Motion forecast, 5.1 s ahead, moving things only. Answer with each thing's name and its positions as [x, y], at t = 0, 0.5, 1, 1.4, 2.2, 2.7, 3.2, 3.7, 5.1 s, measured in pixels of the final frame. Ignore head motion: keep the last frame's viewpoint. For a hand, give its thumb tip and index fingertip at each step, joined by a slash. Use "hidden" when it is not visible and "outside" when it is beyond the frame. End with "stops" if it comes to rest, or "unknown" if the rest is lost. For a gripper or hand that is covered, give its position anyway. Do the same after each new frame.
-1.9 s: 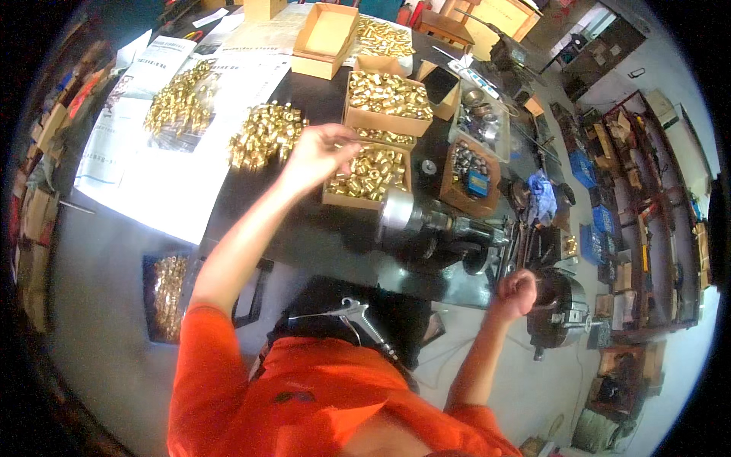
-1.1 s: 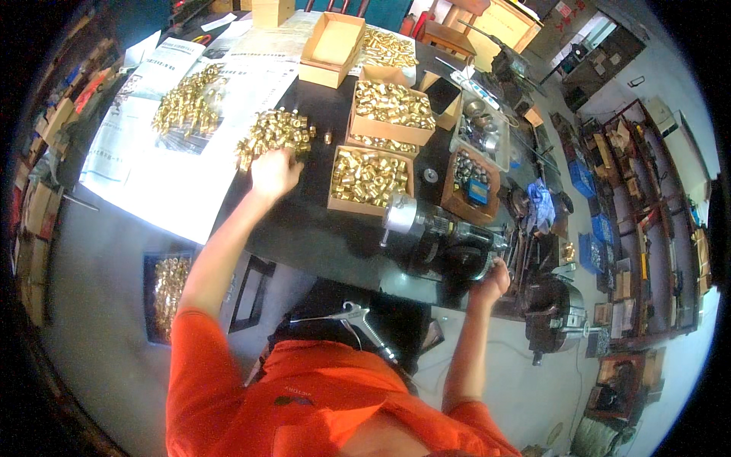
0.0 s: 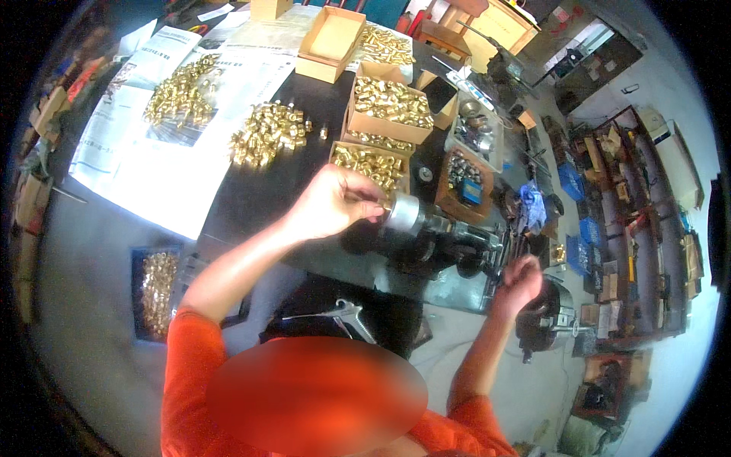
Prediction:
metal crank handle: [508, 270] [489, 261] [504, 235] [481, 272] [479, 271] [483, 270] [478, 268] [485, 266] [471, 267]
left hand: [380, 211]/[384, 204] [385, 211]/[389, 204] [383, 207]/[384, 203] [377, 205]/[377, 201] [270, 161]/[271, 156] [235, 140]/[227, 131] [250, 142]/[246, 132] [270, 167]/[266, 151] [245, 157]/[236, 158]
right hand: [533, 261]/[523, 267] [493, 242]/[486, 237] [526, 222]/[520, 219] [499, 265]/[489, 268] [493, 270]/[487, 266] [490, 263]/[487, 262] [488, 261]/[485, 260] [496, 264]/[491, 255] [485, 266]/[482, 262]

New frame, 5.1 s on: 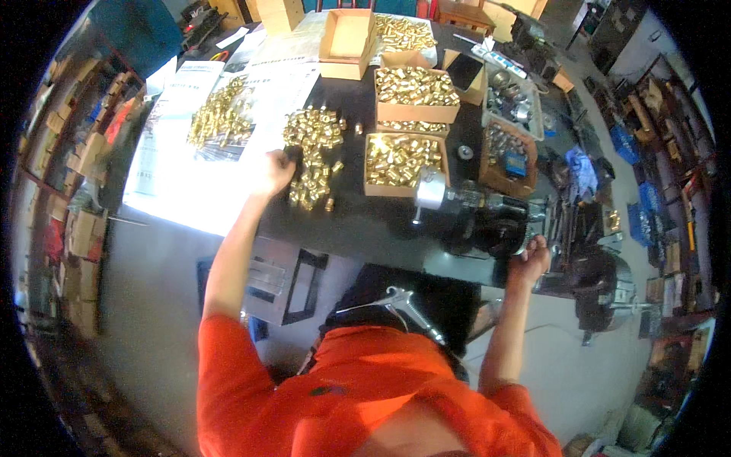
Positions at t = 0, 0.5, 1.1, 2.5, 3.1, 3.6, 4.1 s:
metal crank handle: [527, 244] [538, 244] [552, 252] [537, 243] [550, 260] [539, 241] [540, 245]
left hand: [291, 163]/[283, 165] [416, 187]/[422, 181] [418, 194]/[425, 185] [415, 182]/[418, 185] [372, 141]/[372, 136] [337, 207]/[331, 198] [341, 203]/[339, 200]
right hand: [541, 242]/[538, 238] [549, 237]/[544, 237] [572, 245]/[563, 250] [552, 231]/[543, 236] [577, 253]/[566, 257] [548, 231]/[542, 222] [551, 237]/[544, 237]

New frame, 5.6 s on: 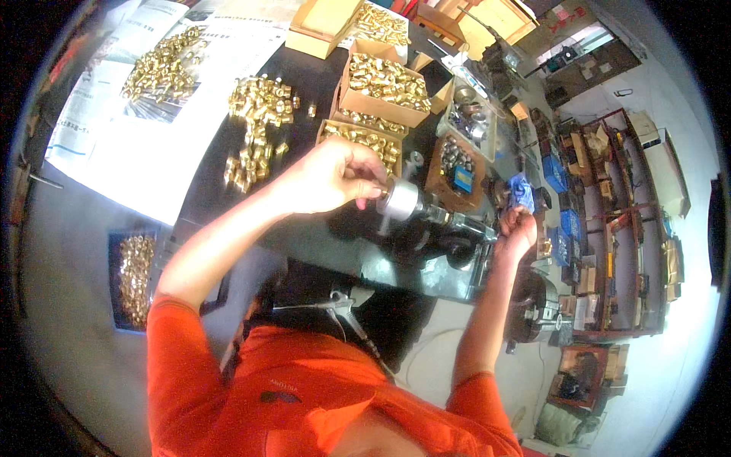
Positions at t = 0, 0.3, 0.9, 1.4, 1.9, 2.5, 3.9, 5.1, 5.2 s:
metal crank handle: [504, 225] [496, 220] [478, 269] [493, 221] [487, 271] [497, 253] [469, 262] [474, 269] [482, 268]
small brass fitting: [385, 191] [381, 197] [380, 191] [380, 195] [371, 193] [345, 168] hidden hidden hidden
small brass fitting: hidden hidden hidden hidden hidden hidden [291, 194] [385, 193] [382, 193]
left hand: [376, 194]/[382, 188] [374, 199]/[382, 193] [378, 198]/[383, 186] [375, 201]/[381, 191] [366, 199]/[368, 191] [344, 168]/[346, 159] [287, 196]/[287, 195] [378, 192]/[381, 191] [377, 197]/[383, 191]
right hand: [524, 210]/[518, 209] [512, 203]/[503, 203] [498, 264]/[488, 268] [510, 202]/[503, 202] [517, 268]/[502, 273] [532, 256]/[516, 251] [482, 258]/[477, 256] [493, 263]/[487, 265] [505, 265]/[496, 268]

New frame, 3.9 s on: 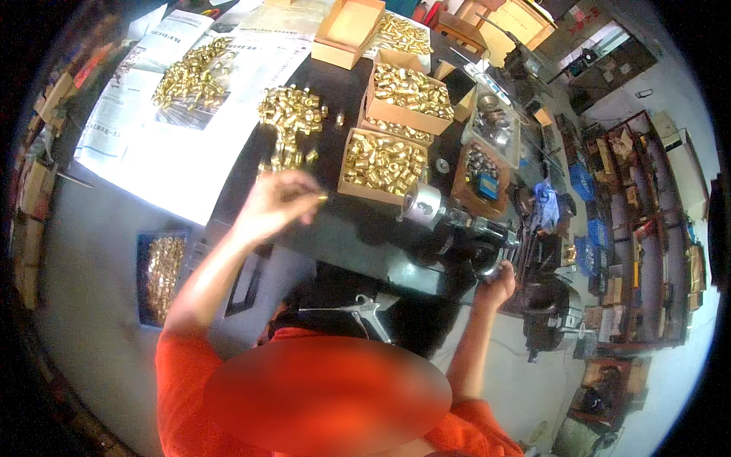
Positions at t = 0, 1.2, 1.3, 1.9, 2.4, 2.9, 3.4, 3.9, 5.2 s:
metal crank handle: [495, 268] [499, 275] [507, 274] [504, 244] [515, 226] [491, 269] [524, 258] [491, 263] [489, 274]
small brass fitting: [321, 198] [410, 197] [408, 197] [406, 199] [406, 198] [391, 198] [400, 167] hidden hidden
left hand: [316, 200]/[317, 199] [404, 197]/[407, 196] [403, 201]/[409, 195] [400, 202]/[407, 194] [398, 199]/[402, 192] [385, 200]/[384, 191] [401, 168]/[397, 164] [335, 151]/[334, 149] [442, 164]/[441, 155]
right hand: [507, 265]/[502, 262] [518, 269]/[512, 272] [529, 271]/[520, 274] [507, 228]/[502, 226] [530, 213]/[523, 210] [512, 265]/[503, 269] [550, 256]/[542, 252] [504, 253]/[498, 249] [499, 276]/[496, 270]

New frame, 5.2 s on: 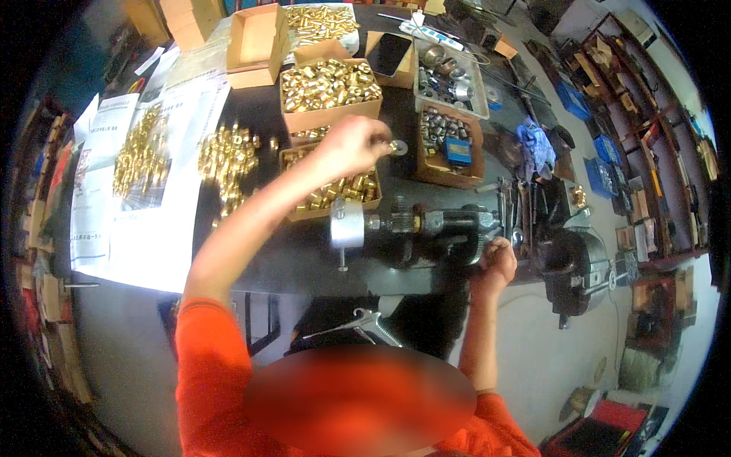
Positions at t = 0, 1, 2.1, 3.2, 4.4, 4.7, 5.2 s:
metal crank handle: [488, 249] [493, 245] [494, 245] [511, 189] [487, 247] [503, 197] [490, 240]
small brass fitting: hidden hidden [282, 262] [338, 219] [325, 220] [327, 189] hidden
left hand: [389, 150]/[387, 140] [234, 230]/[232, 216] [280, 259]/[279, 248] [335, 228]/[335, 212] [315, 212]/[319, 215] [325, 183]/[323, 187] [240, 188]/[243, 195]
right hand: [501, 249]/[495, 243] [508, 236]/[501, 235] [509, 236]/[501, 236] [532, 166]/[522, 165] [512, 233]/[497, 241] [524, 176]/[515, 174] [506, 232]/[498, 233]

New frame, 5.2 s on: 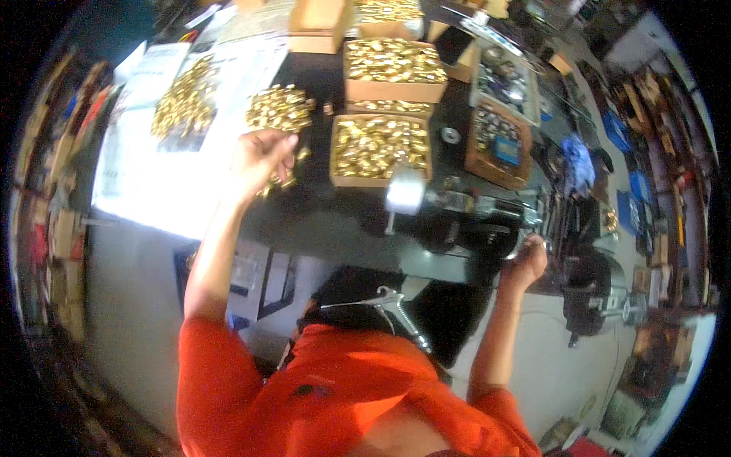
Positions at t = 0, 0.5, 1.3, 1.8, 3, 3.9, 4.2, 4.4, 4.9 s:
metal crank handle: [523, 244] [525, 240] [528, 245] [527, 249] [538, 236] [531, 195] [541, 246] [520, 257] [523, 245]
small brass fitting: hidden hidden hidden [401, 184] [401, 187] [364, 165] hidden hidden hidden
left hand: [293, 141]/[294, 149] [263, 187]/[257, 182] [261, 204]/[253, 204] [393, 186]/[397, 184] [396, 191]/[400, 183] [361, 163]/[369, 157] [409, 149]/[402, 147] [405, 143]/[402, 140] [260, 198]/[254, 188]
right hand: [539, 240]/[531, 239] [537, 230]/[531, 230] [539, 235]/[533, 234] [544, 239]/[536, 239] [538, 203]/[533, 200] [546, 170]/[536, 168] [580, 237]/[572, 233] [545, 257]/[538, 252] [540, 238]/[530, 237]

